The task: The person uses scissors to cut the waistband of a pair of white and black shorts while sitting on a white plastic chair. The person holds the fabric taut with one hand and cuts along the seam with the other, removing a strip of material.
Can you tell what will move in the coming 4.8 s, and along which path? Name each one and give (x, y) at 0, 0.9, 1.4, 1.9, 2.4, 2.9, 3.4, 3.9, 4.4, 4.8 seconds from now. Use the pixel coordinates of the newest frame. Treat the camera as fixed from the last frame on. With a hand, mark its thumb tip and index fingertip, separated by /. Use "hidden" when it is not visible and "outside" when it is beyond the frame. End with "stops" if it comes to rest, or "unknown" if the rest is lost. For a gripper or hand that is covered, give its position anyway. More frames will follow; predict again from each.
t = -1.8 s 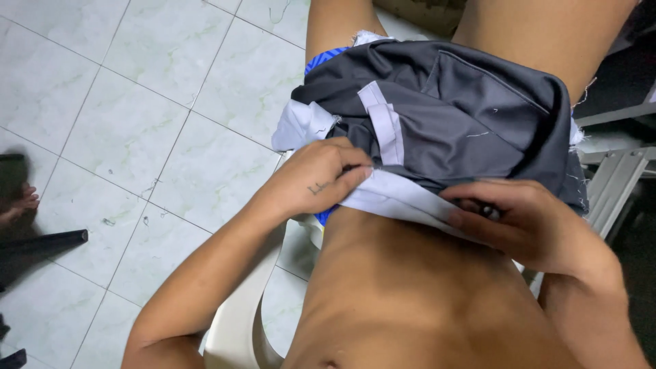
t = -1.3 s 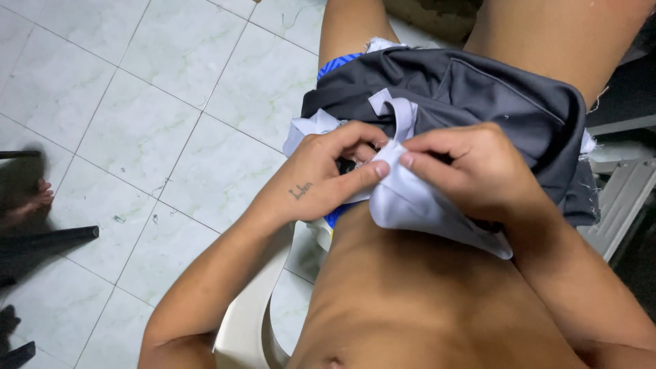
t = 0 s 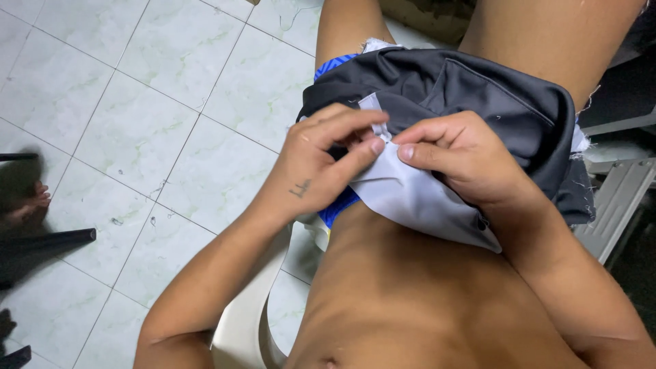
black shorts with white waistband: (446, 118) (440, 121) (430, 120) (425, 115) (435, 110) (435, 119) (439, 119) (437, 121) (446, 117) (447, 117)
left hand: (376, 140)/(383, 127) (156, 62)/(161, 70) (113, 217)/(110, 215) (130, 136)/(130, 130) (419, 154)/(412, 161) (362, 120)/(369, 129) (42, 26)/(55, 63) (220, 89)/(210, 73) (429, 138)/(414, 143) (405, 147)/(410, 120)
right hand: (399, 152)/(386, 148) (416, 162)/(405, 161) (453, 152)/(439, 160) (440, 135)/(426, 135) (427, 138)/(429, 132) (434, 127)/(438, 126) (481, 106)/(482, 108) (515, 106)/(510, 108) (509, 117)/(502, 119) (532, 110)/(524, 111)

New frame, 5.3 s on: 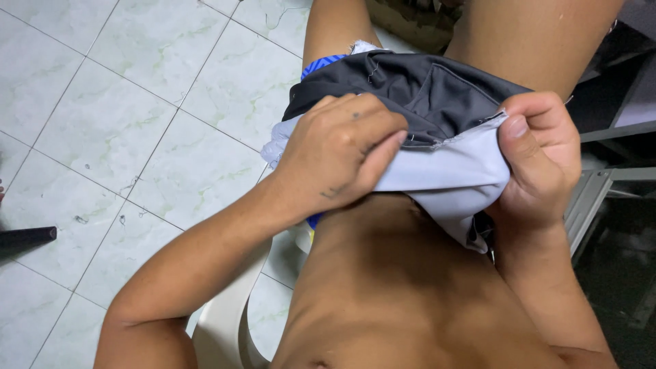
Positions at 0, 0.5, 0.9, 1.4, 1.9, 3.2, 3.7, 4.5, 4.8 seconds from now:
black shorts with white waistband: (430, 125) (422, 120) (421, 123) (418, 123) (416, 124) (414, 124) (423, 119) stops
left hand: (399, 135)/(403, 134) (403, 148)/(407, 148) (372, 139)/(375, 145) (351, 135)/(356, 142) (354, 129)/(356, 107) (322, 109)/(322, 107) (409, 136)/(402, 137) (401, 132)/(400, 138) (386, 134)/(395, 114)
right hand: (512, 120)/(506, 120) (441, 159)/(458, 86) (466, 133)/(468, 134) (482, 116)/(476, 120) (488, 112)/(482, 116) (495, 114)/(479, 119) (491, 115)/(475, 124) stops

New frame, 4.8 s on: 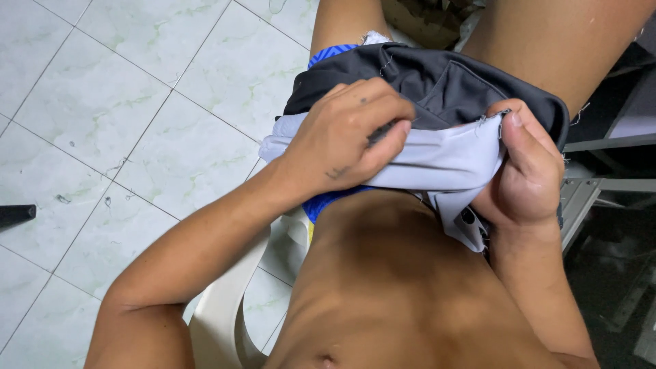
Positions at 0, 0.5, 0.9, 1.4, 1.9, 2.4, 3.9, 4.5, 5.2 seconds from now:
left hand: (406, 129)/(415, 109) (404, 146)/(407, 145) (407, 134)/(408, 127) (385, 134)/(388, 140) (412, 139)/(411, 150) (351, 123)/(335, 134) (394, 150)/(390, 157) (387, 137)/(386, 149) (400, 148)/(398, 154)
right hand: (513, 115)/(490, 121) (439, 165)/(435, 161) (454, 147)/(444, 145) (450, 155)/(441, 154) (441, 158)/(433, 151) (468, 152)/(454, 150) (427, 163)/(433, 148) (430, 167)/(426, 156) (424, 170)/(425, 154)

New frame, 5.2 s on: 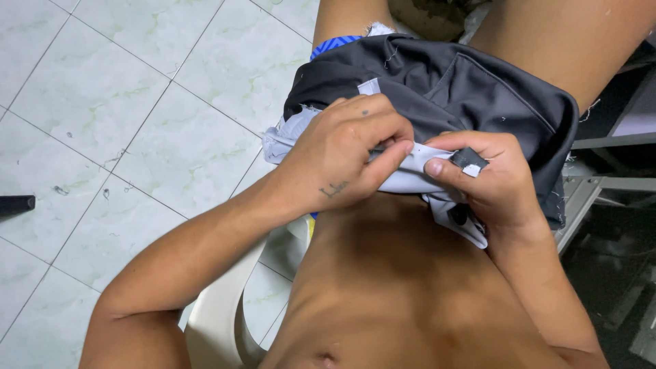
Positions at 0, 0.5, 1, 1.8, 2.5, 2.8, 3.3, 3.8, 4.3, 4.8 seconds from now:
left hand: (406, 144)/(404, 150) (410, 151)/(409, 149) (391, 141)/(385, 147) (254, 104)/(251, 105) (400, 153)/(414, 113) (389, 154)/(395, 154) (358, 108)/(326, 134) (410, 154)/(415, 145) (415, 162)/(410, 166) (393, 153)/(393, 149)
right hand: (429, 166)/(429, 151) (434, 164)/(428, 153) (437, 160)/(428, 152) (476, 146)/(462, 138) (468, 147)/(453, 147) (440, 171)/(459, 162) (449, 161)/(462, 143) (447, 155)/(457, 142) (446, 160)/(460, 154) (449, 160)/(463, 155)

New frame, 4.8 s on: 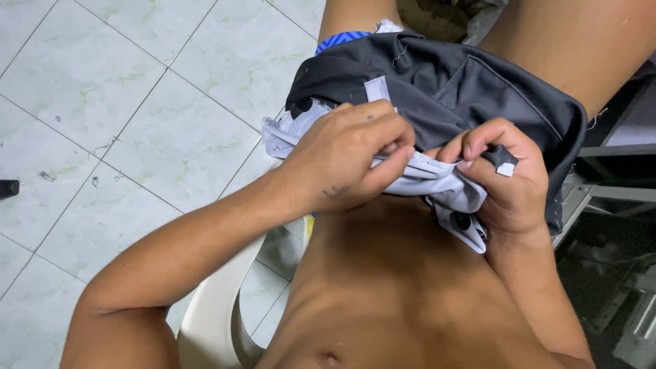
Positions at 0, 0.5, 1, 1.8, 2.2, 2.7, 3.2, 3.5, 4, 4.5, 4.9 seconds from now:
left hand: (405, 153)/(404, 148) (397, 143)/(391, 144) (317, 105)/(316, 104) (92, 122)/(102, 127) (205, 69)/(204, 73) (440, 145)/(434, 150) (434, 146)/(419, 149) (378, 120)/(369, 117) (270, 97)/(267, 102) (382, 135)/(385, 121) (414, 141)/(406, 138)
right hand: (459, 162)/(473, 158) (462, 163)/(474, 157) (475, 155)/(485, 151) (496, 149)/(508, 140) (479, 155)/(501, 139) (471, 162)/(498, 146) (470, 166)/(494, 146) (479, 158)/(505, 144) (490, 156)/(514, 143) stops

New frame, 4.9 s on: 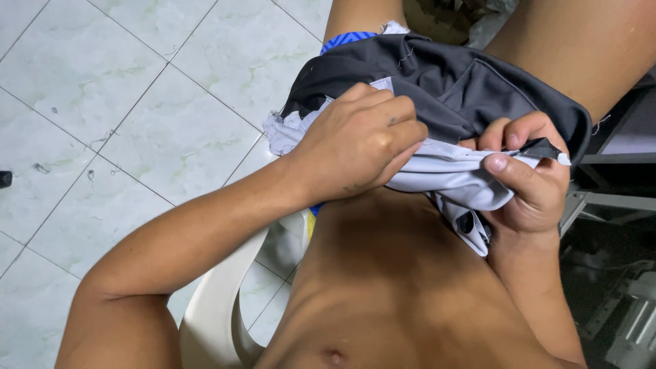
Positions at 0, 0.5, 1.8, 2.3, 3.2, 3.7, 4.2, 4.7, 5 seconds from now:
left hand: (420, 141)/(412, 138) (336, 113)/(315, 118) (420, 144)/(414, 142) (418, 145)/(404, 148) (392, 149)/(392, 152) (400, 142)/(395, 144) (427, 168)/(420, 160) (357, 118)/(362, 93) (403, 162)/(401, 164)
right hand: (493, 161)/(514, 148) (497, 158)/(518, 149) (492, 161)/(512, 150) (491, 163)/(512, 152) (432, 175)/(435, 145) (429, 178)/(429, 179) (430, 175)/(416, 168) (431, 177)/(422, 172) (420, 187)/(416, 175)

